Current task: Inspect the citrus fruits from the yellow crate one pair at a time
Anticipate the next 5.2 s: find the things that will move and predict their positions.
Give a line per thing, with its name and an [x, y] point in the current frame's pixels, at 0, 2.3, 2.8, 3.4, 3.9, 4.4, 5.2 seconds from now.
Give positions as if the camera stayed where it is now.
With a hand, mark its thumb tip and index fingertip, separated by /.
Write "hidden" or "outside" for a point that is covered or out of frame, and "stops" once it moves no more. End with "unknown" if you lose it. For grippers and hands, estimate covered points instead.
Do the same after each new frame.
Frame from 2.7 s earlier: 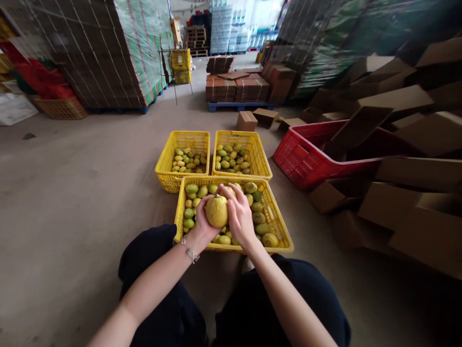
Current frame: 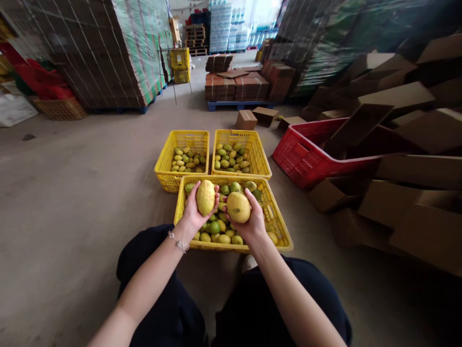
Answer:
round yellow lemon: [239, 206] [214, 241] [237, 150] hidden hidden hidden hidden
large bumpy yellow lemon: hidden hidden hidden [251, 186] [249, 183] [213, 201] [170, 182]
left hand: [203, 182]/[213, 184] [197, 222]/[199, 215] [192, 221]/[191, 217] [197, 219]/[196, 212] [200, 214]/[200, 206] [221, 207]/[219, 191] [162, 176]/[169, 170]
right hand: [244, 188]/[233, 194] [214, 230]/[210, 235] [250, 169]/[249, 168] [247, 191]/[254, 184] [253, 184]/[253, 183] [217, 196]/[214, 196] [219, 229]/[218, 223]

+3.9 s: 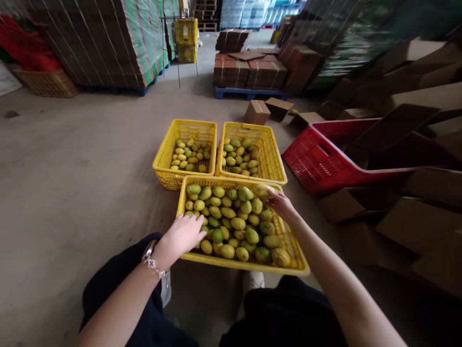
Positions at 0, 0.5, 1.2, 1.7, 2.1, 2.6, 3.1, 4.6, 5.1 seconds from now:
large bumpy yellow lemon: [262, 191] [226, 221] [171, 193] [179, 197] [191, 199] [209, 214] [222, 222] [229, 218] [216, 210]
small smooth yellow lemon: hidden hidden hidden hidden [240, 196] [248, 218] [253, 220] [253, 219] [244, 220]
left hand: [206, 232]/[206, 218] [236, 233]/[233, 209] [161, 184]/[171, 177] [169, 185]/[179, 179] [177, 191]/[190, 188] [198, 191]/[209, 192] [211, 204]/[226, 206] [225, 205]/[233, 208] [211, 192]/[219, 197]
right hand: [267, 192]/[268, 191] [232, 217]/[226, 214] [222, 236]/[221, 229] [225, 234]/[223, 225] [245, 202]/[241, 187] [247, 235]/[257, 205] [249, 235]/[267, 213] [243, 229]/[260, 208] [249, 217]/[244, 208]

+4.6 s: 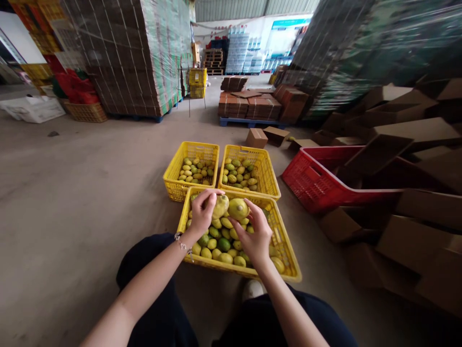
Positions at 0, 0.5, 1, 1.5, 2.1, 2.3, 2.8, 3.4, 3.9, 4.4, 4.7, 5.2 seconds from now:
large bumpy yellow lemon: [219, 204] [213, 207] [213, 208] [213, 211] [214, 211] [219, 216] [217, 225] [234, 215] [232, 219] [237, 217] [238, 219] [243, 221]
small smooth yellow lemon: [238, 209] [233, 212] [233, 213] [233, 211] [233, 209] [235, 209] [227, 209] [214, 209] [213, 212] [217, 205] stops
left hand: [217, 195]/[222, 197] [209, 193]/[216, 197] [206, 199]/[219, 203] [204, 200]/[215, 198] [207, 200]/[218, 196] [212, 202]/[224, 199] [217, 200]/[227, 202] [208, 193]/[218, 205] [209, 192]/[220, 206] [214, 196]/[223, 201] [214, 196]/[222, 205] [215, 192]/[224, 199]
right hand: [231, 217]/[243, 201] [235, 207]/[233, 205] [234, 205]/[231, 211] [229, 212]/[234, 201] [224, 218]/[234, 195] [224, 217]/[228, 198] [211, 233]/[214, 213] [226, 221]/[238, 206] [223, 225]/[233, 208] [240, 205]/[233, 208] [240, 208]/[233, 211] [244, 206]/[240, 208]

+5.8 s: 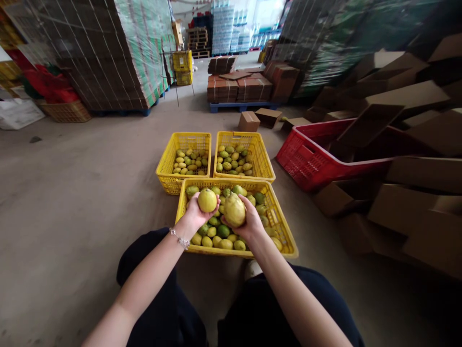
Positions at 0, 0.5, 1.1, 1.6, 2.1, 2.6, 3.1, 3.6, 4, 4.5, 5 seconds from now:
large bumpy yellow lemon: [235, 210] [234, 209] [237, 209] [242, 205] [244, 208] [241, 206] [242, 205] [240, 197] [243, 191] stops
small smooth yellow lemon: [207, 200] [208, 197] [211, 200] [211, 200] [208, 197] [211, 194] [213, 196] [213, 187] [218, 190] stops
left hand: [203, 191]/[213, 191] [206, 183]/[210, 190] [209, 187]/[215, 189] [208, 190]/[217, 189] [203, 191]/[209, 186] [205, 188]/[215, 186] [207, 191]/[217, 190] [218, 187]/[213, 179] [227, 198]/[219, 181] [230, 201]/[224, 185] [230, 200]/[222, 180]
right hand: [237, 196]/[234, 199] [239, 198]/[234, 199] [241, 195]/[236, 197] [251, 192]/[237, 194] [249, 193]/[235, 194] [243, 200]/[234, 194] [246, 201]/[234, 194] [249, 189]/[243, 189] [234, 196]/[247, 183] [233, 202]/[240, 185] [233, 200]/[247, 186]

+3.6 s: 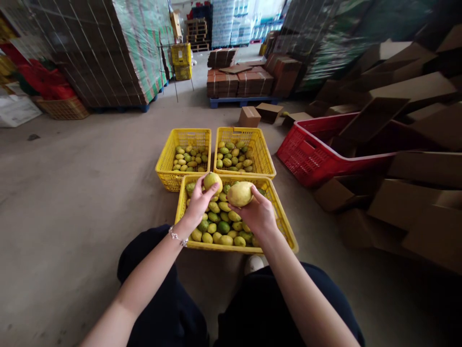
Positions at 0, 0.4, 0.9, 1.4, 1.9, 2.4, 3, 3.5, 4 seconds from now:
large bumpy yellow lemon: [240, 194] [243, 187] [241, 191] [243, 189] [240, 191] [242, 203] [239, 206] [242, 203] [242, 203]
small smooth yellow lemon: [212, 183] [218, 186] [220, 188] [220, 186] [206, 183] [204, 191] [205, 194] [208, 196] [211, 197]
left hand: [218, 183]/[212, 176] [226, 194]/[219, 178] [230, 197]/[224, 181] [230, 197]/[222, 176] [201, 172]/[210, 174] [201, 187]/[207, 182] [200, 186]/[212, 185] [203, 187]/[212, 186] [207, 184]/[218, 188]
right hand: [249, 185]/[243, 185] [234, 193]/[248, 179] [233, 198]/[240, 181] [233, 197]/[248, 182] [249, 183]/[240, 182] [246, 188]/[241, 190] [242, 198]/[239, 195] [246, 197]/[241, 193] [246, 195]/[240, 193]

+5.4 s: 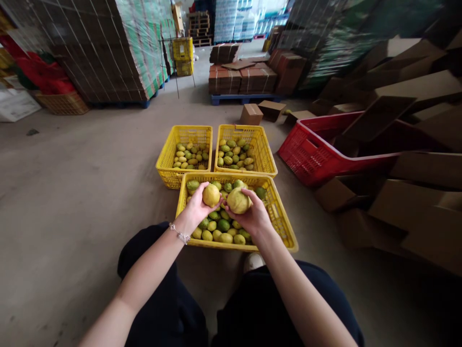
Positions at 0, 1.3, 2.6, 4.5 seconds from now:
right hand: [240, 190]/[239, 190] [250, 190]/[233, 188] [226, 206]/[227, 192] unknown

